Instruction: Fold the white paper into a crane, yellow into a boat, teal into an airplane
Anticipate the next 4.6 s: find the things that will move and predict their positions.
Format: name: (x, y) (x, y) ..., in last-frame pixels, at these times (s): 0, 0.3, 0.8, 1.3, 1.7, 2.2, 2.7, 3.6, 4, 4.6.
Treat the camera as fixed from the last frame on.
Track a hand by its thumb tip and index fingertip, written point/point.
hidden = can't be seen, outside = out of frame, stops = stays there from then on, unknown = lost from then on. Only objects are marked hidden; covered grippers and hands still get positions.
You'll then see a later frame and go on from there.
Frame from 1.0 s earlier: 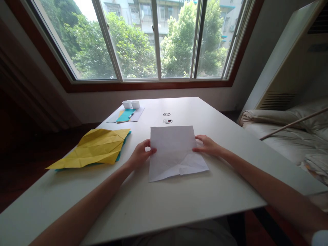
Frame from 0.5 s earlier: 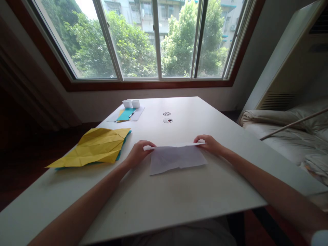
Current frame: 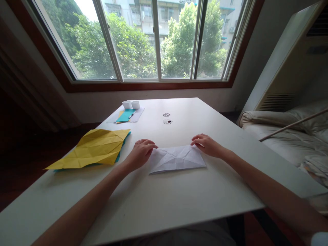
left hand: (154, 149)/(158, 150) (173, 156)/(173, 147) (177, 161)/(174, 147) (177, 162)/(172, 148) (177, 163)/(172, 148) (158, 158)/(161, 149) (163, 164)/(164, 155) (149, 167)/(152, 151) (153, 168)/(157, 150) (158, 165)/(160, 157)
right hand: (195, 144)/(190, 147) (181, 154)/(175, 146) (179, 164)/(175, 148) (185, 164)/(181, 146) unknown

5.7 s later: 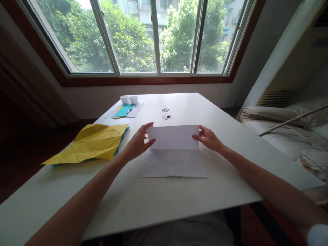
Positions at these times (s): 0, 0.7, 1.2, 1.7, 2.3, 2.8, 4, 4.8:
left hand: (155, 139)/(154, 125) (159, 152)/(163, 146) (160, 150)/(161, 149) (159, 149)/(161, 148) (154, 143)/(153, 136) (155, 145)/(154, 143) (152, 145)/(153, 143) (161, 152)/(166, 150)
right hand: (193, 137)/(192, 130) (190, 142)/(190, 137) (186, 150)/(183, 149) (190, 146)/(185, 143) (192, 142)/(191, 136) (193, 142)/(194, 136) (194, 141)/(194, 139) (181, 150)/(176, 149)

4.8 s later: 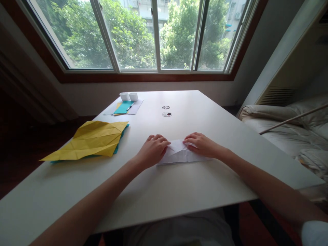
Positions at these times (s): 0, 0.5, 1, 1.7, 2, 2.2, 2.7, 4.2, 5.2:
left hand: (167, 146)/(171, 145) (176, 155)/(176, 143) (175, 155)/(171, 142) (169, 156)/(159, 142) (165, 153)/(159, 139) unknown
right hand: (188, 145)/(183, 144) (179, 151)/(174, 144) (181, 155)/(178, 142) (190, 156)/(187, 139) (196, 163)/(187, 139) (197, 164)/(186, 143) (195, 150)/(192, 151) (198, 149)/(197, 143) (198, 145)/(196, 137)

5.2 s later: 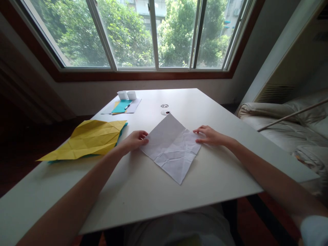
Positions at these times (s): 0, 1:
left hand: (150, 141)/(149, 138) (146, 143)/(144, 144)
right hand: (196, 141)/(193, 133) (198, 138)/(200, 139)

